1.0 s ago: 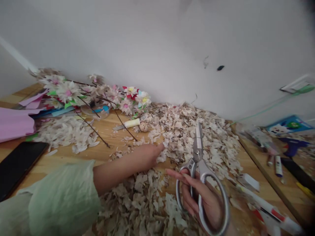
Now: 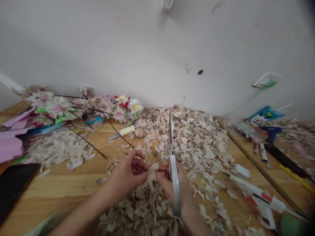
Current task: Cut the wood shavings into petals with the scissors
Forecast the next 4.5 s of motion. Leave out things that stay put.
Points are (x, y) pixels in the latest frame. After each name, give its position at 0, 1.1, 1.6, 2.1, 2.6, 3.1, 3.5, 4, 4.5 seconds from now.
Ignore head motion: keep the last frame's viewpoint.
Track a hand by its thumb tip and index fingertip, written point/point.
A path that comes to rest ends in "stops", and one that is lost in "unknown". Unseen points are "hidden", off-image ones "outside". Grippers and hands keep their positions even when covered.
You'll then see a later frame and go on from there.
large silver scissors: (172, 157) (183, 171) (178, 161) (179, 162) (178, 161) (177, 163) stops
left hand: (150, 174)/(144, 160) (154, 170)/(150, 160) (154, 180)/(150, 157) (154, 175)/(148, 156) (153, 176)/(146, 156) (153, 174)/(145, 157) (154, 174)/(146, 156) (155, 169)/(150, 156) (155, 174)/(149, 157)
right hand: (156, 172)/(163, 166) (161, 176)/(167, 172) (161, 175)/(166, 170) stops

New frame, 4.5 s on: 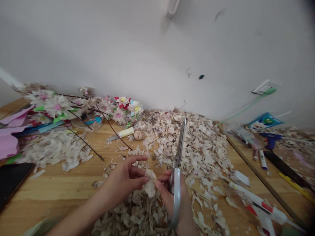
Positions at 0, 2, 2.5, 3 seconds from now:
large silver scissors: (176, 169) (175, 169) (171, 160) (171, 166)
pale wood shaving: (150, 183) (152, 182) (147, 177) (149, 180)
left hand: (152, 179)/(147, 160) (149, 177)/(143, 163) (145, 175)/(141, 158) (150, 181)/(145, 154)
right hand: (156, 179)/(165, 174) (155, 179)/(164, 176) (164, 171)/(170, 166) (153, 178)/(161, 175)

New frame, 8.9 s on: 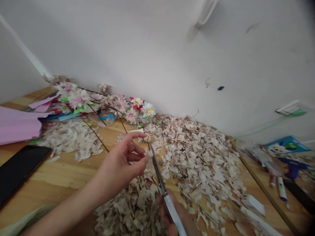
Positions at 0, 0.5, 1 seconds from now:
large silver scissors: (164, 193) (167, 191) (182, 181)
pale wood shaving: (149, 156) (147, 154) (158, 188)
left hand: (151, 156)/(146, 138) (150, 155)/(144, 136) (160, 185)/(161, 163)
right hand: (165, 196)/(156, 206) (171, 216)/(162, 209) (167, 192)/(167, 188)

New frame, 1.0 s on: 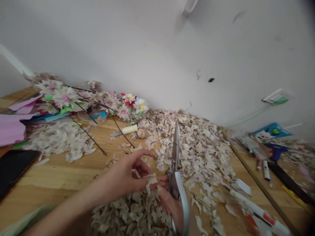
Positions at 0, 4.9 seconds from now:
large silver scissors: (175, 172) (159, 186)
pale wood shaving: (152, 181) (135, 145)
left hand: (152, 178)/(154, 157) (137, 143)/(125, 131)
right hand: (160, 185)/(161, 180) (155, 205)/(155, 201)

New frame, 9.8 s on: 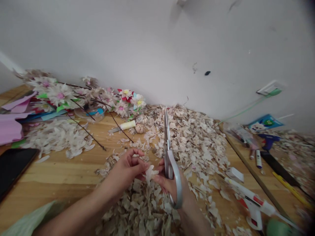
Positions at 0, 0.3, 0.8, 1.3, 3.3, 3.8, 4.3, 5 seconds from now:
large silver scissors: (169, 153) (179, 155) (182, 162) (201, 156) hidden (161, 177) (166, 170) (177, 158)
pale wood shaving: (151, 174) (161, 172) hidden hidden hidden hidden hidden hidden
pale wood shaving: hidden hidden hidden hidden (139, 144) (140, 146) (143, 152) (149, 173)
left hand: (153, 163)/(143, 157) (138, 154)/(133, 148) (134, 165)/(139, 155) (154, 175)/(161, 169) (138, 143)/(134, 126) (139, 145)/(137, 126) (140, 149)/(141, 129) (146, 176)/(156, 154)
right hand: (152, 175)/(160, 165) (158, 171)/(169, 164) (173, 175)/(178, 170) (190, 166)/(195, 165) unknown

